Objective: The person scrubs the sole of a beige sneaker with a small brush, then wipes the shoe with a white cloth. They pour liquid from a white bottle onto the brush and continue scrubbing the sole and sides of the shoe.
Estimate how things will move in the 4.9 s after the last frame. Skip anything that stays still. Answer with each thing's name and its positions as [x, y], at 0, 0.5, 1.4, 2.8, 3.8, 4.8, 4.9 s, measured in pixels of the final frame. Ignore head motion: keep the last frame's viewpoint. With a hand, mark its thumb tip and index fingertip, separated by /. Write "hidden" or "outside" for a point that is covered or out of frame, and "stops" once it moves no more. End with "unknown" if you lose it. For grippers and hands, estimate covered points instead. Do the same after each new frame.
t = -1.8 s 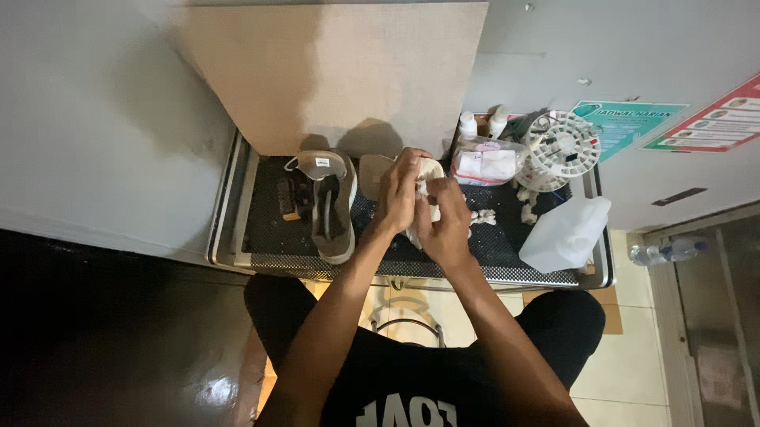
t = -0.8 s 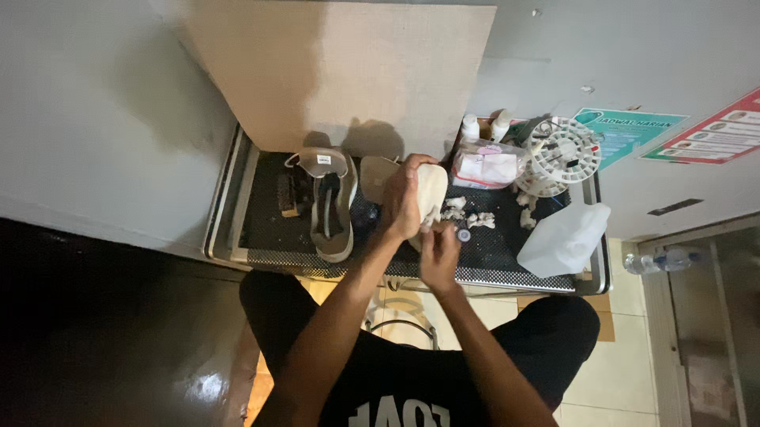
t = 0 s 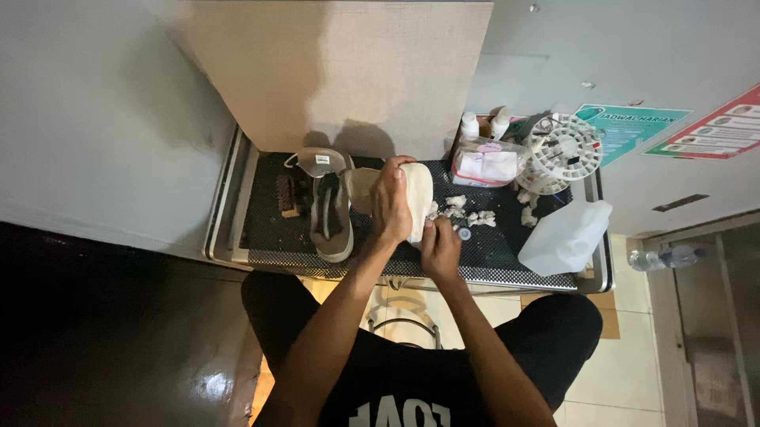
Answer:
small white cloth wad: [432, 212] [437, 170] [439, 209] [439, 176] [432, 213] stops
left hand: [395, 177]/[414, 168] [408, 176]/[427, 166] [407, 179]/[426, 168] [430, 178]/[444, 174] [406, 178]/[422, 173] [396, 168]/[415, 167] [402, 170]/[422, 168]
right hand: [432, 227]/[431, 235] [442, 178]/[452, 187] [443, 220]/[436, 226] [443, 191]/[442, 201] [433, 224]/[433, 222] [428, 236]/[426, 239] [429, 228]/[426, 234]

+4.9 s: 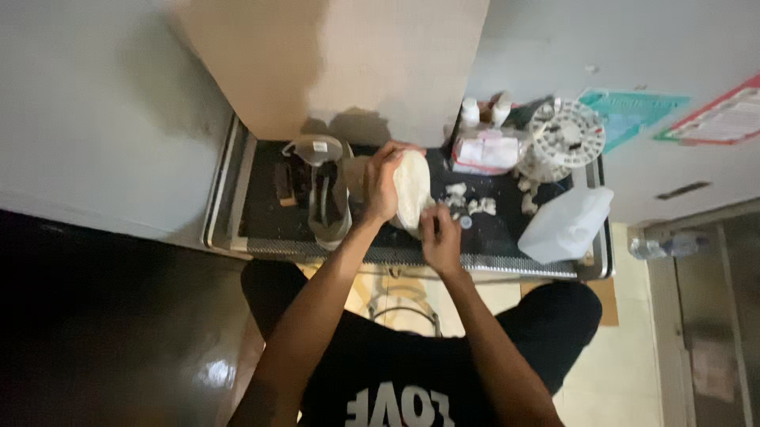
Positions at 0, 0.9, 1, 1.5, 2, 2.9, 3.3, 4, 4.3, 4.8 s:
beige sneaker with white sole: [407, 190] [403, 192] [399, 193] [398, 193] [397, 193] [415, 195] [427, 196] [392, 187] [394, 186] [415, 213]
small white cloth wad: [429, 205] [424, 193] [417, 190] [420, 197] [424, 205] [425, 195] [457, 190] [493, 199] [551, 197] [500, 271]
left hand: [399, 157]/[420, 156] [395, 166]/[410, 159] [392, 164]/[409, 159] [386, 162]/[401, 158] [385, 166]/[400, 162] [409, 162]/[427, 160] [422, 157]/[451, 159] [322, 164]/[339, 142] [310, 165]/[331, 147] [321, 179]/[345, 156]
right hand: [427, 216]/[424, 223] [428, 205]/[427, 205] [423, 203]/[420, 207] [423, 210]/[421, 209] [425, 219]/[425, 214] [425, 198]/[432, 206] [449, 191]/[455, 190] [503, 207]/[502, 212] [560, 200]/[554, 190] [513, 297]/[513, 223]

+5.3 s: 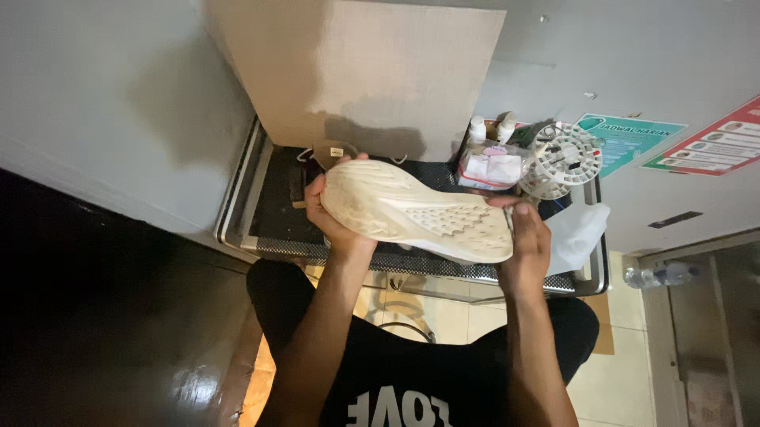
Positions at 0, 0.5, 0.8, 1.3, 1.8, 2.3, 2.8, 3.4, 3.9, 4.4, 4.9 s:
beige sneaker with white sole: [416, 213] [406, 215] [411, 240] [407, 220] [420, 242] [401, 201] [404, 212] [422, 212] [416, 224] [398, 216] [406, 221]
small white cloth wad: [460, 232] [427, 216] [412, 208] [415, 215] [423, 197] [434, 211] [421, 225] [439, 217] [427, 217] stops
bunch of crumpled white cloth scraps: [484, 215] [484, 215] [484, 215] [484, 215] [484, 215] [484, 215] [484, 215] [484, 215] [484, 215] [484, 215] [452, 225]
left hand: [320, 189]/[344, 163] [398, 190]/[420, 172] [416, 173]/[437, 184] [410, 158]/[428, 175] [425, 175]/[433, 193] [370, 167]/[393, 159] [380, 182]/[405, 171] [414, 181]/[437, 174] [407, 164]/[429, 169] [386, 174]/[398, 170] [413, 188]/[423, 192]
right hand: [524, 212]/[493, 207] [480, 222]/[457, 227] [420, 221]/[417, 213] [409, 231]/[411, 236] [427, 218]/[432, 229] [444, 225]/[441, 216] [426, 238]/[422, 234] [441, 233]/[440, 231] [430, 230]/[424, 221] [483, 219]/[481, 216] [454, 218]/[451, 206]

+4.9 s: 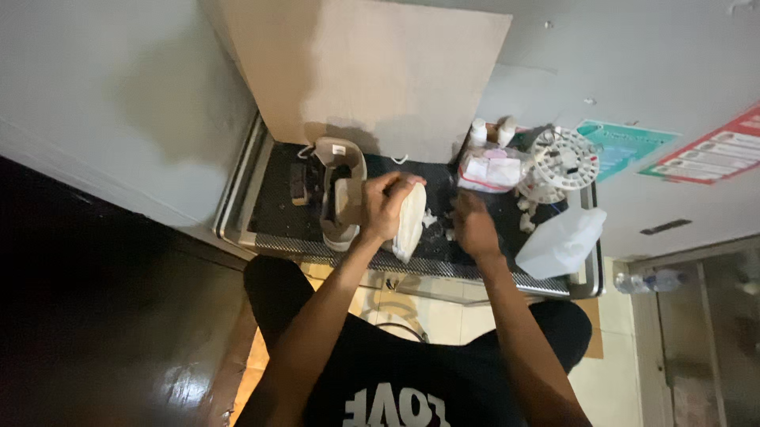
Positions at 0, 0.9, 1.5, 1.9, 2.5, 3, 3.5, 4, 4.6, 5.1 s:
bunch of crumpled white cloth scraps: [454, 222] [433, 195] [419, 181] [395, 142] [444, 176] [462, 178] [464, 166] [475, 155] hidden hidden
left hand: [415, 185]/[423, 189] [402, 183]/[412, 185] [405, 183]/[417, 184] [410, 178]/[419, 182] [411, 171]/[422, 178] [406, 171]/[415, 177] [401, 169]/[410, 170] [405, 179]/[415, 178] [409, 182]/[420, 182] [392, 184]/[406, 182]
right hand: [452, 217]/[449, 205] [450, 214]/[446, 207] [452, 216]/[454, 199] [420, 217]/[417, 196] [423, 218]/[417, 204] [423, 214]/[417, 199] [424, 208]/[418, 197] [427, 216]/[427, 196] [437, 206]/[432, 217] [423, 221]/[423, 225]

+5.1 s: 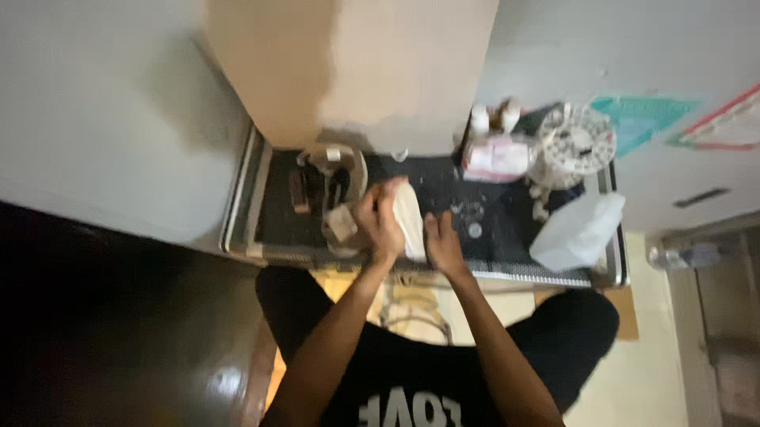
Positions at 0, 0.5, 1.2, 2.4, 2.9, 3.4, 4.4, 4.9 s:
bunch of crumpled white cloth scraps: hidden [430, 235] [430, 226] [424, 221] [424, 221] [428, 211] stops
right hand: [430, 221]/[432, 224] [439, 233]/[437, 242] [438, 223]/[434, 240] [430, 226]/[423, 245] [430, 229]/[423, 247] [434, 210]/[431, 220] [427, 210]/[423, 210] [435, 214]/[424, 223]

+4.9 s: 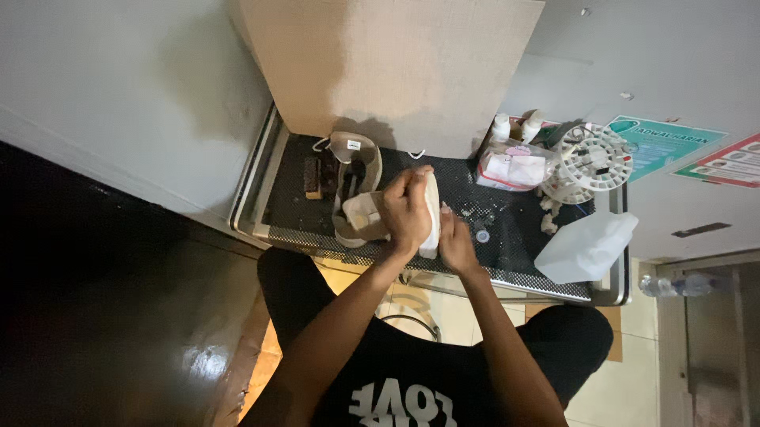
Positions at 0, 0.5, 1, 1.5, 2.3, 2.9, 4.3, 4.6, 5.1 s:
beige sneaker with white sole: [425, 213] [424, 203] [436, 217] [436, 219] [429, 198] [431, 201] [429, 199] [440, 199] [433, 197]
bunch of crumpled white cloth scraps: [443, 209] [443, 204] [467, 179] [466, 177] [432, 224] [436, 214] [423, 221] [442, 221] [434, 217]
left hand: [420, 177]/[431, 175] [421, 166]/[428, 168] [460, 170]/[469, 180] [454, 176]/[464, 185] [429, 160]/[451, 167] [435, 166]/[457, 173] [434, 164]/[455, 174] [451, 162]/[470, 174] [444, 162]/[462, 170]
right hand: [446, 212]/[433, 221] [443, 213]/[441, 211] [482, 190]/[479, 195] [480, 179]/[479, 189] [432, 233]/[430, 222] [444, 218]/[441, 212] [421, 229]/[425, 232] [442, 221]/[445, 219] [442, 220]/[443, 216]

